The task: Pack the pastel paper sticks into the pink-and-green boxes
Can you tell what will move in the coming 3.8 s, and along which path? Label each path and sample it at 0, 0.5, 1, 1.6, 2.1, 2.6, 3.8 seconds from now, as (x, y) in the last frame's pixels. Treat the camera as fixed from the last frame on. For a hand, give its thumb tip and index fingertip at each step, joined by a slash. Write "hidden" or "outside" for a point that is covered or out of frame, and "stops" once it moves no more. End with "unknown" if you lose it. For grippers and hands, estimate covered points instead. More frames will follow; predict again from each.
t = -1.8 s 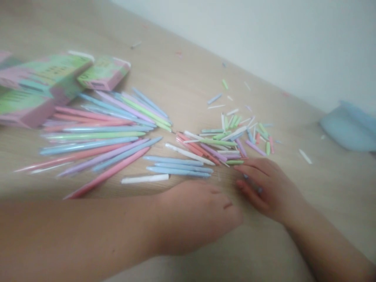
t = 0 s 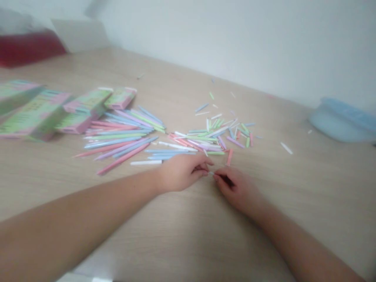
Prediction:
blue tapered stick: (220, 177) (220, 179) (221, 182) (245, 178) (246, 186) (209, 156) (215, 176)
short green stick: (216, 153) (216, 153) (216, 153) (216, 153) (216, 153) (207, 156) (205, 156)
left hand: (205, 172)/(212, 165) (205, 173)/(211, 169) (206, 178)/(212, 176) (202, 173)/(218, 172) (205, 175)/(215, 173) (206, 191)/(218, 193) (209, 196)/(216, 195)
right hand: (216, 177)/(213, 179) (216, 180)/(213, 181) (213, 183)/(212, 183) (237, 180)/(234, 169) (244, 197)/(249, 172) (208, 159)/(210, 139) (206, 110)/(208, 107)

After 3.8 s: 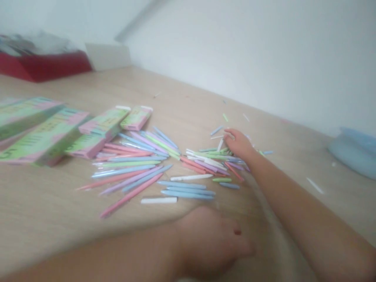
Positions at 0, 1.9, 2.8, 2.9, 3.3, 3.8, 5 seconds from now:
blue hollow stick: hidden (237, 163) (233, 159) (247, 157) (262, 223) (243, 202) (244, 210)
left hand: (235, 257)/(244, 256) (231, 251)/(236, 254) (232, 252)/(238, 252) (232, 252)/(243, 251) (241, 242)/(249, 242) (232, 204)/(240, 201) (239, 213)/(252, 198)
right hand: (223, 135)/(224, 131) (243, 163)/(239, 157) (238, 159)/(235, 158) (247, 160)/(241, 156) (250, 227)/(246, 218) (234, 204)/(233, 189) (240, 216)/(231, 195)

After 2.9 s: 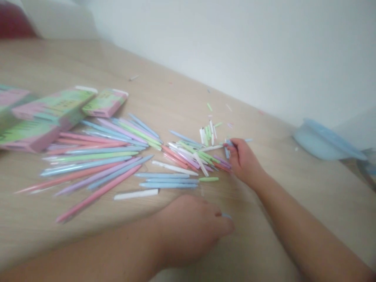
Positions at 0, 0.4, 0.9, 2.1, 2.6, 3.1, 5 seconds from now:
blue hollow stick: (229, 144) (241, 204) (225, 187) (226, 194) (219, 189) hidden hidden
left hand: (215, 234)/(224, 231) (222, 224)/(230, 223) (215, 189)/(222, 186) (221, 197)/(233, 182) (217, 193)/(228, 188) (219, 201)/(231, 197) (219, 206)/(231, 200)
right hand: (230, 147)/(224, 143) (231, 209)/(228, 201) (216, 190)/(216, 176) (222, 200)/(214, 181) (248, 172)/(255, 153) (241, 146)/(239, 143) unknown

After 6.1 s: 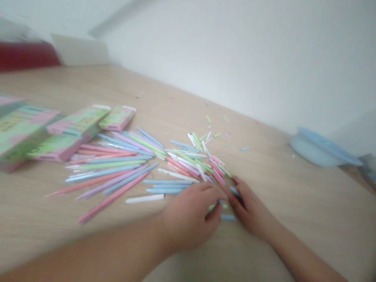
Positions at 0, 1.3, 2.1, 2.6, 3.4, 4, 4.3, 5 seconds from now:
short green stick: (218, 207) hidden hidden hidden (220, 206) (204, 190) stops
left hand: (220, 206)/(230, 203) (219, 209)/(225, 202) (220, 211)/(227, 205) (219, 212)/(231, 205) (235, 244)/(234, 243) (230, 246)/(232, 243) (229, 245)/(233, 243) (225, 246)/(232, 242)
right hand: (230, 197)/(229, 180) (189, 142)/(185, 143) (199, 157)/(192, 152) (200, 158)/(195, 150) (223, 218)/(216, 187) (272, 208)/(274, 190) (267, 209)/(265, 192) (247, 205)/(239, 187)

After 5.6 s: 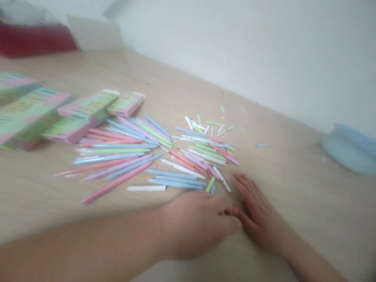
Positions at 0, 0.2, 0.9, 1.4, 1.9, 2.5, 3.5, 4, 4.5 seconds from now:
left hand: (226, 231)/(232, 228) (224, 224)/(234, 223) (211, 208)/(233, 204) (211, 212)/(231, 206) (216, 203)/(230, 200) (219, 206)/(234, 207) (213, 214)/(230, 209) (213, 214)/(230, 210) (217, 204)/(231, 201)
right hand: (234, 208)/(232, 181) (236, 213)/(233, 185) (227, 221)/(226, 186) (233, 226)/(229, 195) (235, 223)/(232, 193) (234, 212)/(227, 191) (212, 145)/(210, 138) (224, 149)/(221, 149) (238, 167)/(231, 163)

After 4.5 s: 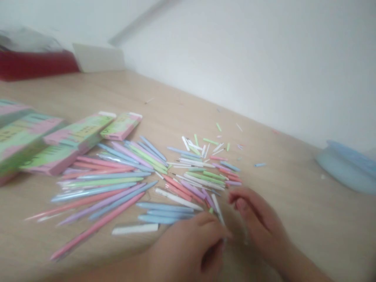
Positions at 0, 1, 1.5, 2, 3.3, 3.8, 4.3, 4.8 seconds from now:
blue hollow stick: hidden (237, 240) (242, 245) (255, 253) (223, 232) (215, 248) (217, 243) (220, 239)
green hollow stick: hidden hidden hidden hidden (204, 169) (241, 247) (244, 264) (237, 268)
left hand: (218, 248)/(233, 243) (218, 221)/(218, 231) (223, 254)/(228, 242) (223, 248)/(226, 250) (213, 237)/(221, 248) (213, 237)/(225, 245) (218, 240)/(226, 252) (217, 238)/(223, 251)
right hand: (239, 199)/(231, 193) (251, 264)/(236, 235) (266, 263)/(254, 243) (283, 274)/(265, 248) (211, 172)/(211, 176) (229, 238)/(216, 228) (232, 254)/(220, 234) (232, 259)/(223, 233)

